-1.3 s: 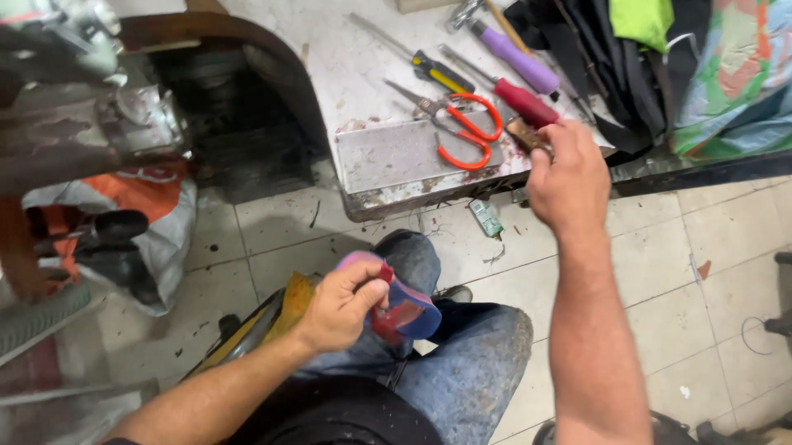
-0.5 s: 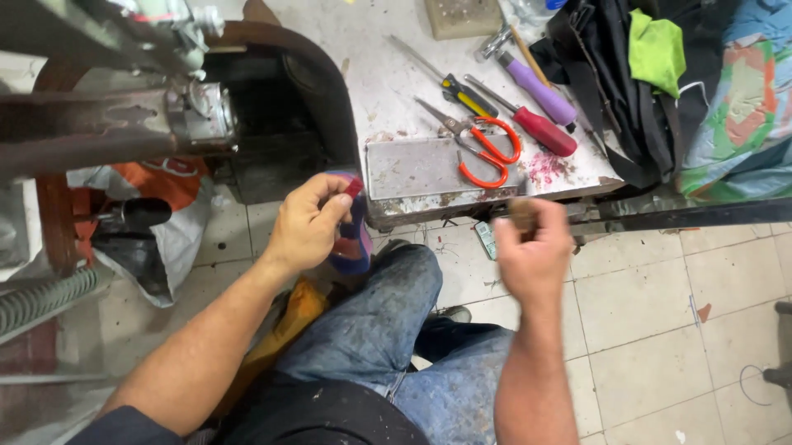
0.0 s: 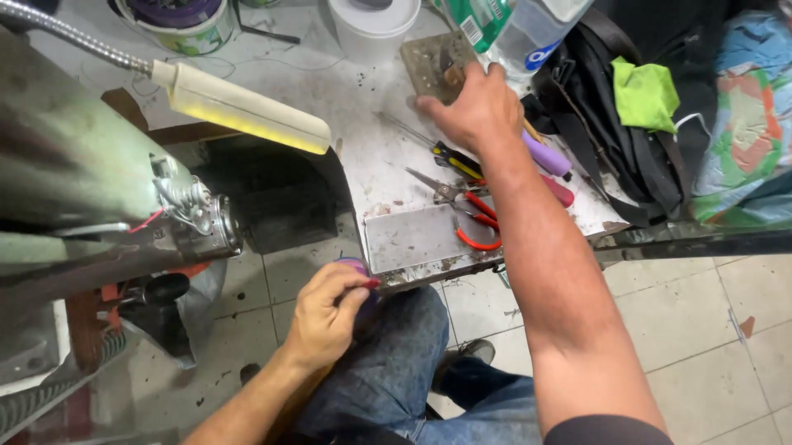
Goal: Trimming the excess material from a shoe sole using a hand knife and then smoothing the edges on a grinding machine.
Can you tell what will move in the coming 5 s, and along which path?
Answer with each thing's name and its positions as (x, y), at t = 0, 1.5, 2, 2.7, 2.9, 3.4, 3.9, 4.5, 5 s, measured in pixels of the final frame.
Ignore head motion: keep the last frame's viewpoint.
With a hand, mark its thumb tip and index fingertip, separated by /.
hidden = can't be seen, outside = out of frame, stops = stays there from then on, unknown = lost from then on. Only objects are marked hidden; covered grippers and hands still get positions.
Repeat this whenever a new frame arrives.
blue and pink sandal with red strap: (361, 297) (292, 263) (310, 230) (310, 221) (309, 219) (308, 218) (313, 215) (308, 213) (314, 223)
brown-handled hand knife: (454, 78) (437, 252) (414, 251) (402, 246) (406, 239) (402, 246) (397, 249) stops
square beige cutting block: (438, 67) (385, 242) (392, 232) stops
left hand: (363, 288)/(372, 283) (369, 233)/(373, 246) (375, 203)/(393, 228) (381, 188)/(384, 202) (386, 184)/(388, 207) (380, 187)/(385, 199) (394, 187)/(389, 195) (388, 203)/(389, 202) (392, 213)/(389, 197)
right hand: (416, 98)/(468, 73) (442, 244)/(449, 257) (438, 250)/(434, 232) (427, 236)/(429, 229) (432, 236)/(427, 223) (429, 238)/(420, 224) (430, 239)/(416, 224) (434, 235)/(414, 223) (436, 250)/(414, 230)

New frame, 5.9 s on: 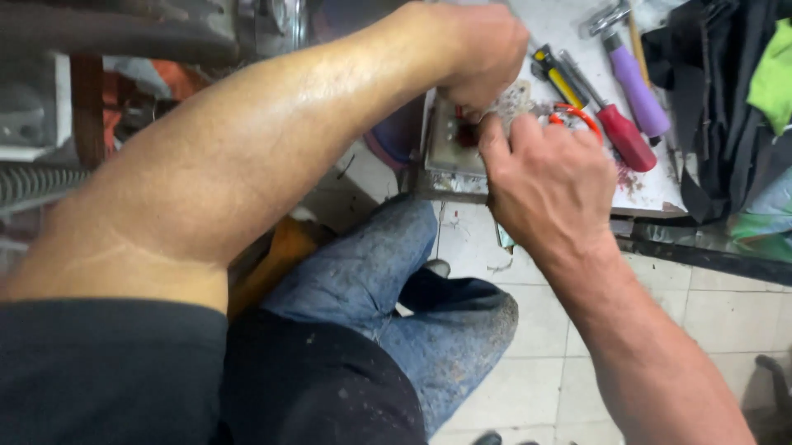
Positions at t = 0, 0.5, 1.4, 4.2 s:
blue and pink sandal with red strap: (371, 87) (370, 84) (315, 183) (537, 381)
brown-handled hand knife: (529, 128) (577, 118) (596, 114) hidden
left hand: (479, 120)/(471, 84) (460, 84)/(466, 121) (352, 208)/(329, 217) (481, 361)/(526, 276)
right hand: (503, 132)/(499, 125) (582, 133)/(588, 122) (351, 301)/(345, 251) (587, 413)/(571, 395)

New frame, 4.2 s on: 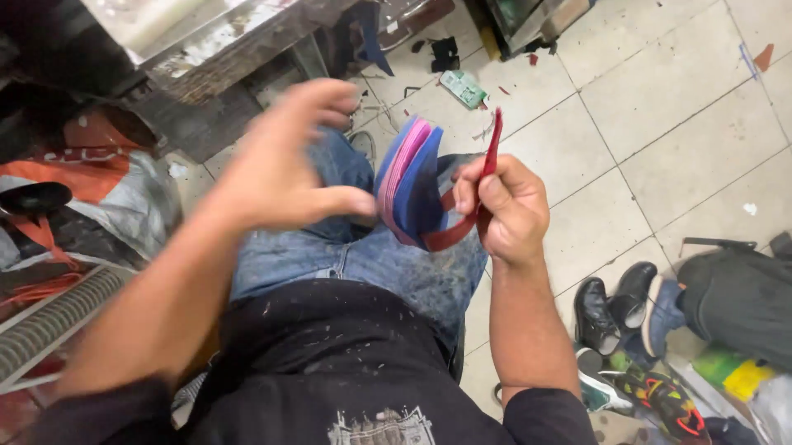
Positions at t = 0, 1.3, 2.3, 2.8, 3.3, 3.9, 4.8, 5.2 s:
blue and pink sandal with red strap: (415, 185) (358, 198) (372, 203) (369, 198) (364, 196) (369, 196) (370, 196) (381, 207)
left hand: (364, 207)/(340, 95) (364, 190)/(361, 175) (363, 200)/(364, 154) (364, 208)/(362, 166) (341, 192)/(367, 172) (359, 180)/(377, 171) (359, 182)/(378, 177) (371, 199)/(389, 188)
right hand: (483, 178)/(463, 174) (364, 198)/(368, 180) (397, 201)/(397, 208) (381, 196)/(388, 203) (379, 197)/(387, 209) (379, 191)/(391, 198) (386, 189)/(391, 198) (397, 204)/(398, 213)

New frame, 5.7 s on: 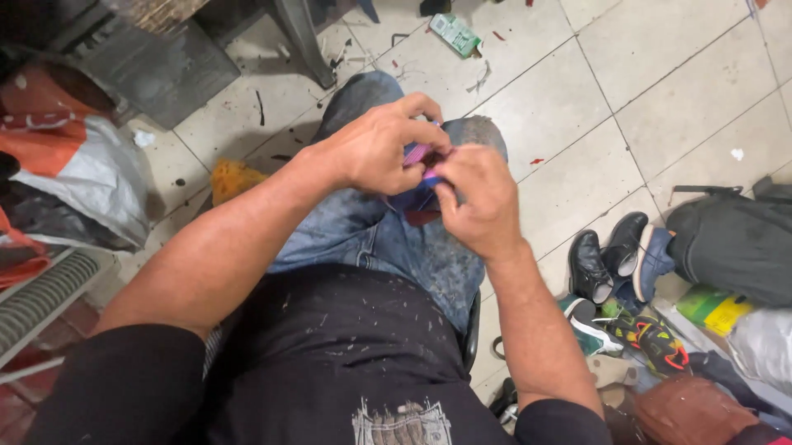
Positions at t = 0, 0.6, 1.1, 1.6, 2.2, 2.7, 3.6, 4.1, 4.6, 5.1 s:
blue and pink sandal with red strap: (420, 179) (409, 138) (420, 143) (418, 141) (419, 140) (415, 144) (430, 156) (447, 165) (449, 163) (435, 156)
left hand: (417, 165)/(440, 156) (428, 148)/(395, 112) (429, 170)/(407, 116) (429, 164)/(407, 111) (427, 162)/(407, 113) (417, 135)/(399, 115) (435, 185)/(411, 128) (450, 196)/(436, 139) (451, 191)/(440, 135) (436, 160)/(420, 122)
right hand: (429, 176)/(437, 162) (424, 164)/(424, 170) (438, 147)/(445, 139) (429, 145)/(443, 138) (441, 129)/(458, 144) (435, 170)/(445, 157) (424, 164)/(455, 182) (452, 165)/(456, 186) (474, 157)/(469, 179) (456, 161)/(458, 170)

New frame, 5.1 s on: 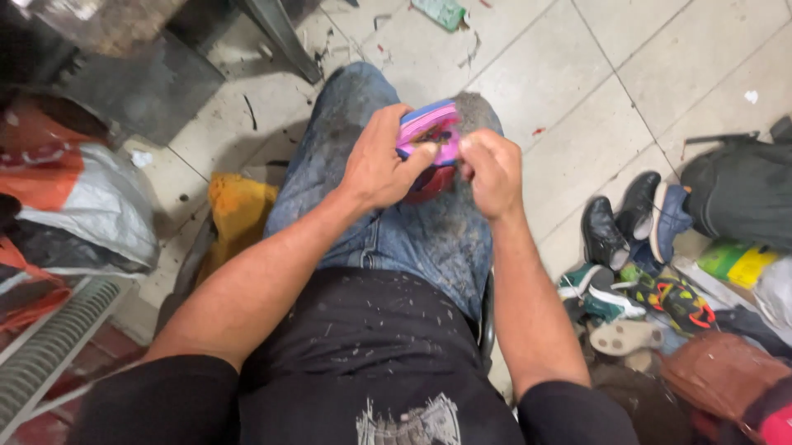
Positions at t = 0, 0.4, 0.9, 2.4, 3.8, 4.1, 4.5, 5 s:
blue and pink sandal with red strap: (429, 142) (389, 132) (375, 148) (362, 162) (369, 154) (372, 154) (373, 156) (354, 150)
left hand: (431, 146)/(410, 109) (364, 114)/(350, 109) (344, 140)/(356, 122) (349, 146)/(354, 137) (340, 132)/(346, 138) (341, 129)/(348, 136) (342, 127)/(350, 134) (355, 143)/(335, 143)
right hand: (452, 145)/(456, 154) (418, 133)/(419, 105) (384, 143)/(387, 131) (376, 147)/(370, 147) (384, 171)/(377, 134) (391, 164)/(384, 113) (396, 157)/(392, 135) (323, 197)/(342, 106)

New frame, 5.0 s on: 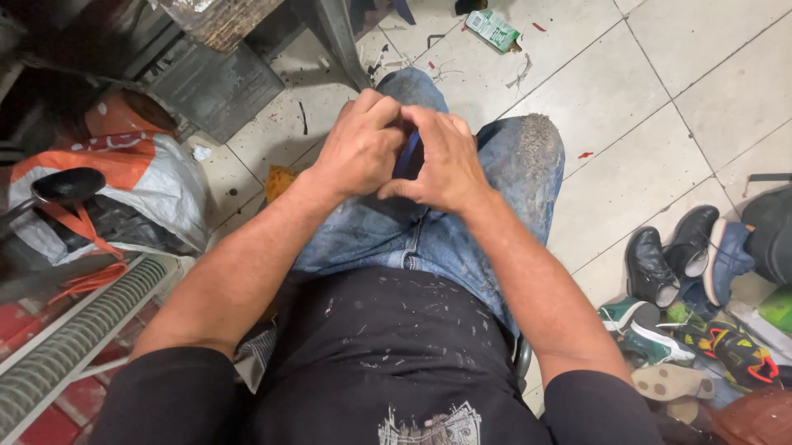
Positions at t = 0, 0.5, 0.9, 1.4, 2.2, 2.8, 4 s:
blue and pink sandal with red strap: (410, 153) (409, 169) (410, 180) (432, 152) (472, 167) (501, 146) (516, 141)
left hand: (411, 147)/(391, 146) (391, 159)/(382, 162) (393, 182)/(384, 183) (435, 171)/(419, 132) (479, 147)/(480, 120) (517, 172)/(483, 105) (516, 172)/(507, 110)
right hand: (377, 195)/(405, 110) (386, 192)/(413, 157) (386, 203)/(410, 161) (447, 168)/(460, 104) (501, 141)/(536, 119) (507, 165)/(509, 179) (537, 135)/(576, 128)

